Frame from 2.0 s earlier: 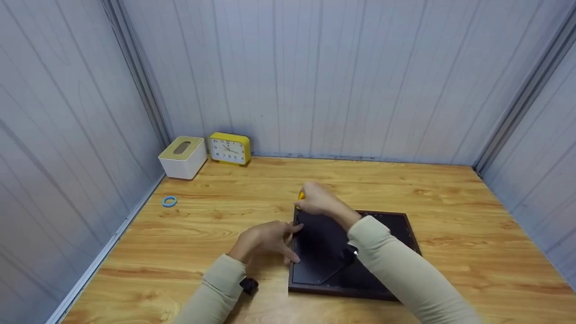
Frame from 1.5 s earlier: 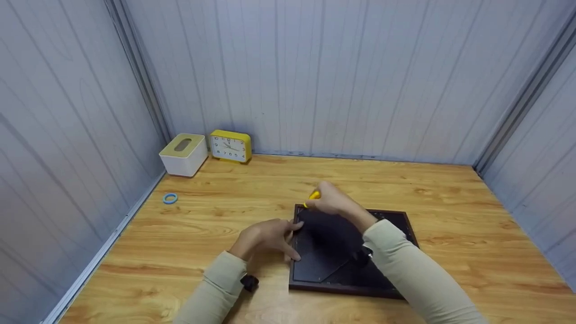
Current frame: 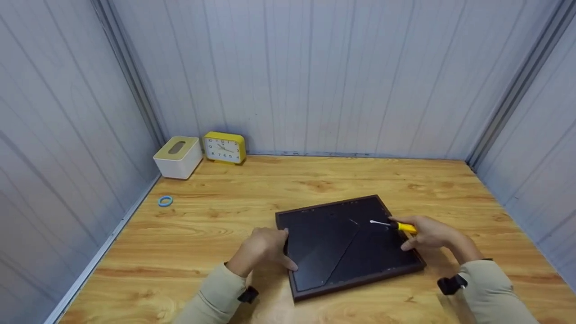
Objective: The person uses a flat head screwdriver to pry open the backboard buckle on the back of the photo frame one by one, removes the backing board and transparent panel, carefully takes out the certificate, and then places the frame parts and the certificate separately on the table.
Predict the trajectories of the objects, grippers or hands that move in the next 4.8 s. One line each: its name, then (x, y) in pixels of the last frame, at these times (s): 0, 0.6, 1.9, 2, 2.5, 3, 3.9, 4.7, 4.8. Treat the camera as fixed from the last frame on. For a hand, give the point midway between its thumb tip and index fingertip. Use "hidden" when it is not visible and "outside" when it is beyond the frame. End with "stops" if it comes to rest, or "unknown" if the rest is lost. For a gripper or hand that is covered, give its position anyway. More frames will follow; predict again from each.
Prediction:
dark brown photo frame: (345, 245) (342, 249) (348, 252) (351, 251) (352, 247) stops
black backing board with stand: (345, 243) (342, 248) (349, 250) (351, 250) (353, 245) stops
yellow-handled screwdriver: (398, 226) (409, 246) (391, 239) (390, 236) (385, 224) (384, 224) (391, 220) (351, 248) (351, 250)
left hand: (290, 245) (279, 214) (303, 239) (305, 241) (308, 245) stops
right hand: (391, 232) (402, 247) (390, 245) (391, 241) (386, 227) (384, 226) (384, 225) (351, 249) (351, 251)

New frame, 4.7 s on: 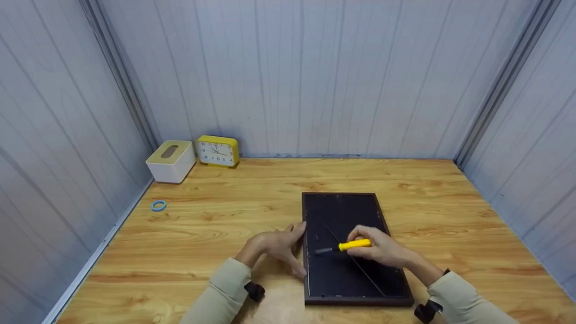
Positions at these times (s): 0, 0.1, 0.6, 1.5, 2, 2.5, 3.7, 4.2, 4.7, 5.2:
yellow-handled screwdriver: (345, 247) (344, 248) (343, 252) (340, 250) (338, 249) (333, 245) (320, 238) (332, 204) (334, 208) (334, 210)
right hand: (344, 247) (345, 249) (342, 252) (340, 251) (336, 249) (330, 245) (315, 240) (330, 205) (334, 206) (333, 209)

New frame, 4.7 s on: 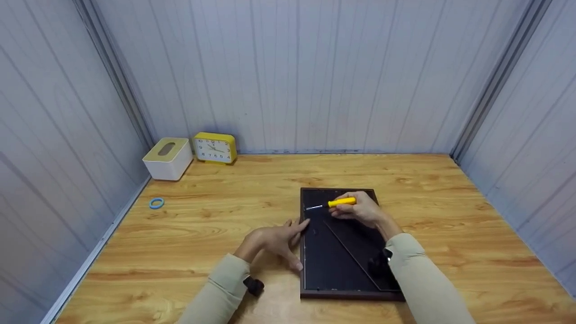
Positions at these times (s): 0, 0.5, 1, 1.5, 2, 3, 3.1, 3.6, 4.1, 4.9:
yellow-handled screwdriver: (332, 203) (332, 205) (331, 206) (331, 206) (329, 205) (307, 194) (304, 193) (310, 193) (326, 209) (405, 209)
right hand: (332, 201) (331, 204) (331, 205) (329, 205) (327, 204) (301, 198) (299, 197) (303, 197) (328, 213) (405, 213)

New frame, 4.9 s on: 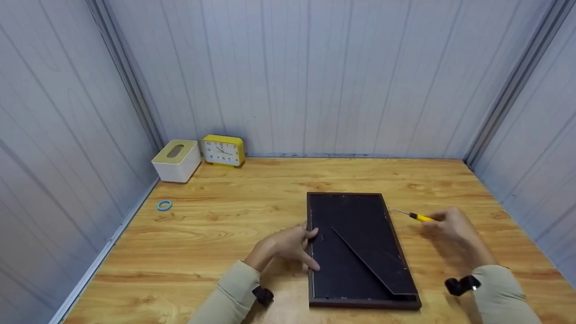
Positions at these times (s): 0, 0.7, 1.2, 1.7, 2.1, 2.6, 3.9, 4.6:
yellow-handled screwdriver: (417, 217) (429, 227) (434, 234) (437, 238) (435, 234) (446, 238) stops
left hand: (317, 245) (317, 245) (316, 245) (317, 245) (317, 245) (316, 245) (310, 239) (311, 223)
right hand: (416, 221) (429, 227) (433, 233) (431, 235) (432, 237) (424, 222) (360, 239) (362, 238)

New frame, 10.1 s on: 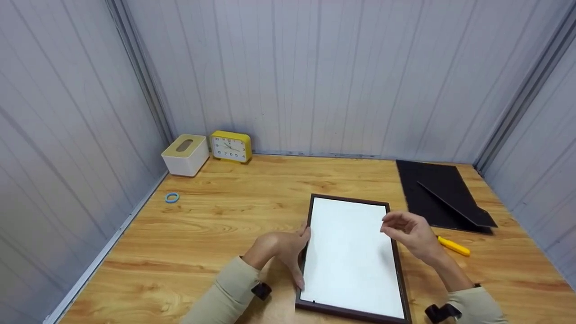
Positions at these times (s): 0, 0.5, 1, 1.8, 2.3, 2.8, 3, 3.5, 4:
white-backed certificate sheet: (351, 253) (351, 253) (347, 254) (347, 253) (344, 250) (346, 247) (346, 247) (345, 247) (353, 220)
right hand: (380, 224) (380, 235) (380, 250) (378, 254) (373, 242) (379, 239) (376, 238) (376, 237) (388, 222)

